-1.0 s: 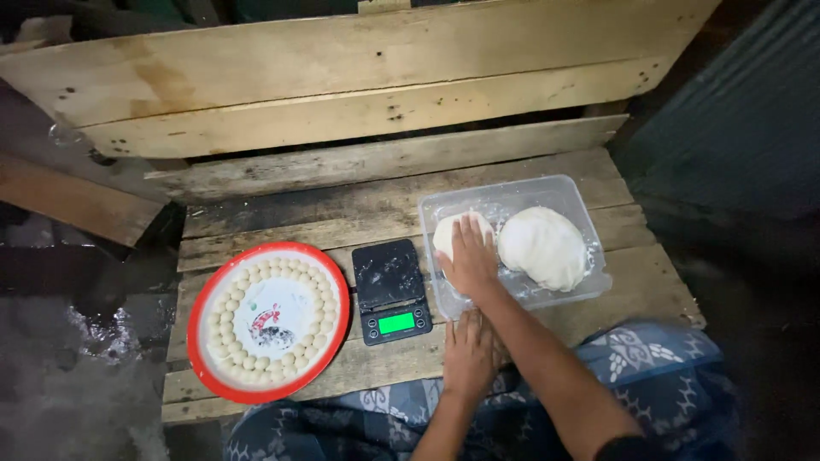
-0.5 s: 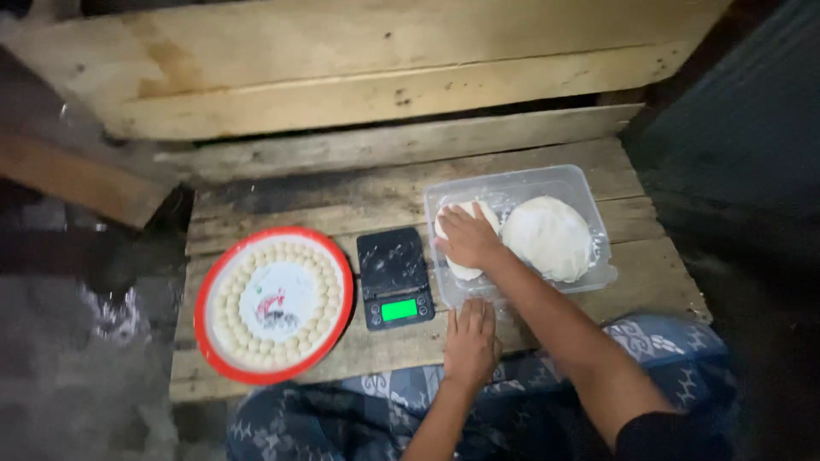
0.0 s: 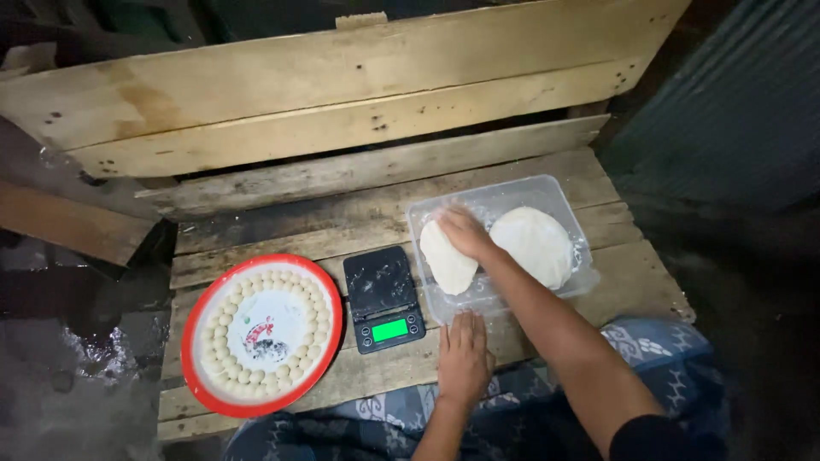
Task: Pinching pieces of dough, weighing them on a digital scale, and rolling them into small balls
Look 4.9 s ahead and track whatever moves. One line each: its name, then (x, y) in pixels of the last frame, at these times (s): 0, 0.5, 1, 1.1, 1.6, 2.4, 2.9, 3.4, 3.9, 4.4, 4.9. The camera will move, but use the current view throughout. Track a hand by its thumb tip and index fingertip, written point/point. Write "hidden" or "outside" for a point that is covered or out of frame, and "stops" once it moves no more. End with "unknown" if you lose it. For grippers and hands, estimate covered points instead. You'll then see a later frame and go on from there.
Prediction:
left hand: (490, 358)/(480, 317) (492, 356)/(482, 319) (495, 349)/(487, 322) (502, 348)/(493, 320) (488, 351)/(475, 321) (484, 345)/(479, 319) (487, 350)/(480, 318) (486, 353)/(478, 319) (483, 334)/(483, 317) (495, 319)/(495, 312) (488, 316)/(488, 320)
right hand: (432, 226)/(439, 213) (417, 240)/(431, 212) (391, 272)/(401, 238) (341, 304)/(340, 265) (245, 354)/(255, 311) (424, 258)/(425, 232) (424, 249)/(428, 223) (420, 243)/(434, 216) (517, 249)/(528, 220) (499, 257)/(509, 226) (420, 257)/(426, 222)

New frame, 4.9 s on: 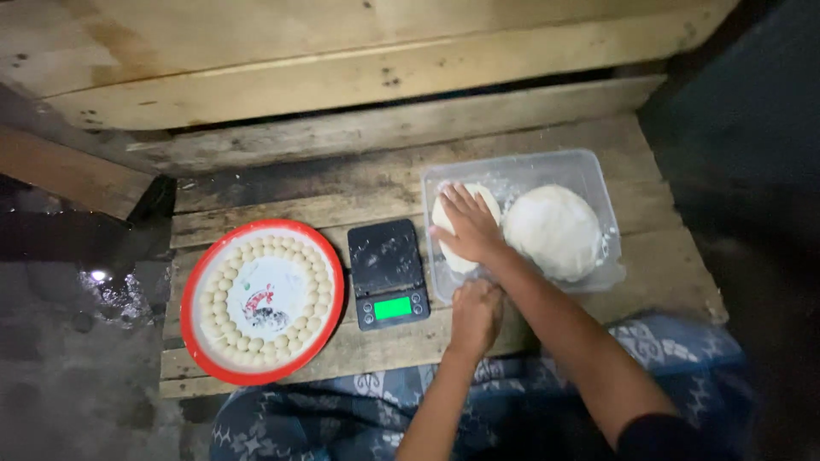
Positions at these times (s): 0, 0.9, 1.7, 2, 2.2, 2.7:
left hand: (499, 295)/(499, 300) (504, 336)/(504, 309) stops
right hand: (431, 228)/(441, 190) (451, 285)/(447, 260) (450, 262)/(466, 250) (457, 256)/(468, 250) (456, 256)/(469, 251) (467, 276)/(471, 264)

